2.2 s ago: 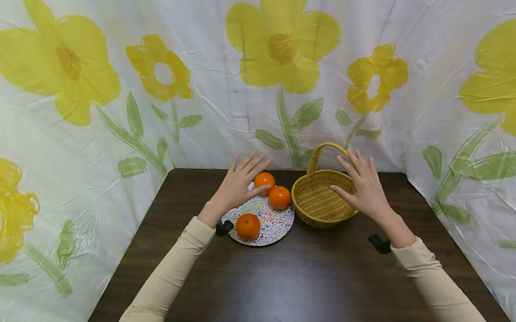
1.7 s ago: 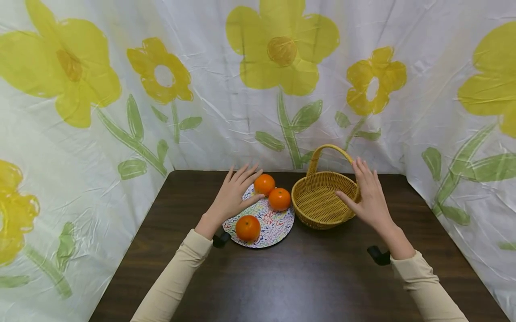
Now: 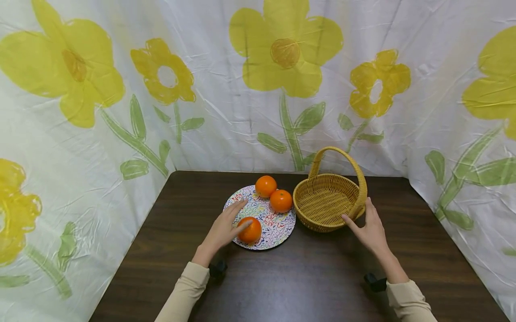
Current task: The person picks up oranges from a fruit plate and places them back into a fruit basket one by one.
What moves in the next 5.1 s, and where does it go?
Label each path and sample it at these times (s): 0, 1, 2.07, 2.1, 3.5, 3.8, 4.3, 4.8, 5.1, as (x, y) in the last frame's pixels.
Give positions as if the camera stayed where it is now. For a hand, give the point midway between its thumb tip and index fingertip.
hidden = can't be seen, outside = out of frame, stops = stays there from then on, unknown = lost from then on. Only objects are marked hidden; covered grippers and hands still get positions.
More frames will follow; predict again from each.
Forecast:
orange: (249, 231) (250, 231) (262, 226) (263, 226) (286, 211) (288, 209) (293, 204) (299, 201) (301, 201)
left hand: (246, 212) (249, 221) (264, 221) (265, 221) (289, 207) (292, 205) (296, 199) (302, 197) (303, 196)
right hand: (354, 206) (345, 211) stops

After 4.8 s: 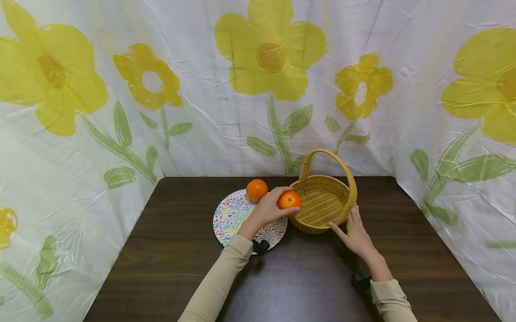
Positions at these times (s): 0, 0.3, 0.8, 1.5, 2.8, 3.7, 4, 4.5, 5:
orange: (289, 203) (291, 203) (294, 200) (296, 198) (301, 201) stops
left hand: (293, 199) (294, 198) (297, 196) (299, 193) (303, 199) stops

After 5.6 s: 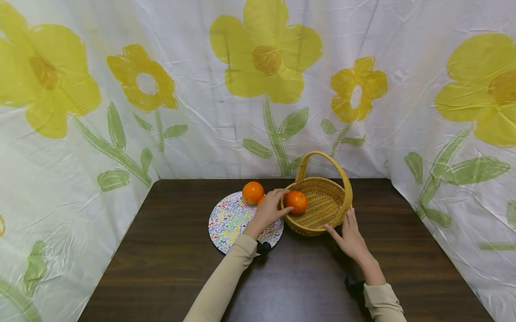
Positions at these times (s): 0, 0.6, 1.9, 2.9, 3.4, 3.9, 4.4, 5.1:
orange: (263, 202) (263, 202) (270, 208) (267, 212) (268, 212) (269, 209) (271, 205) (277, 204)
left hand: (288, 200) (281, 202) (272, 208) (269, 212) (269, 211) (271, 207) (272, 204) (279, 202)

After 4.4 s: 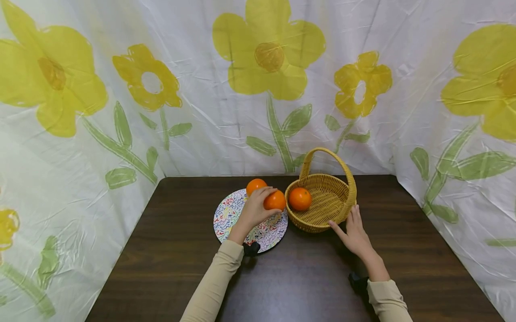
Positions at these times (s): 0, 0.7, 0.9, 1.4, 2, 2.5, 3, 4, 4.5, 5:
orange: (300, 199) (300, 199) (300, 199) (300, 199) hidden hidden hidden (310, 193) (313, 192) (316, 191)
orange: (274, 201) (281, 200) (283, 200) (290, 200) (297, 201) (300, 202) (304, 204) (309, 208) (312, 209) (315, 208)
left hand: (276, 201) (283, 199) (285, 199) (292, 200) (298, 201) (303, 202) (306, 204) (312, 208) (314, 208) (317, 209)

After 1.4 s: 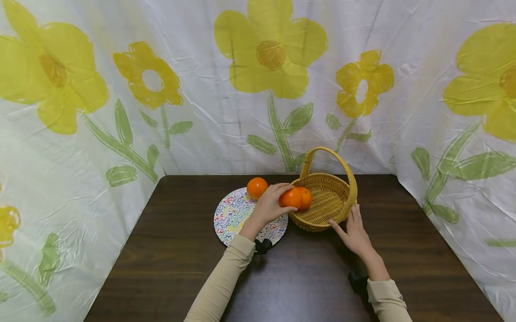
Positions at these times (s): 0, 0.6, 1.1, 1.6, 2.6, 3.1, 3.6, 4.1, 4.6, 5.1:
orange: (304, 198) hidden hidden hidden (311, 192) (314, 191) (316, 190) (320, 189) (328, 189) (325, 188)
orange: (290, 199) (297, 200) (301, 201) (304, 203) (310, 207) (312, 208) (315, 208) (319, 207) stops
left hand: (292, 199) (299, 200) (303, 202) (307, 203) (312, 207) (314, 208) (317, 208) (321, 206) stops

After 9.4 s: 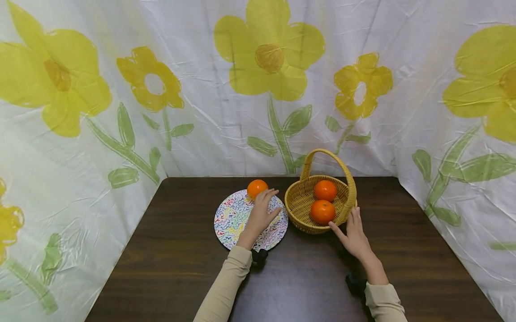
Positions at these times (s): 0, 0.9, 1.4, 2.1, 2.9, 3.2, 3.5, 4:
left hand: (277, 200) (266, 195) (262, 192) stops

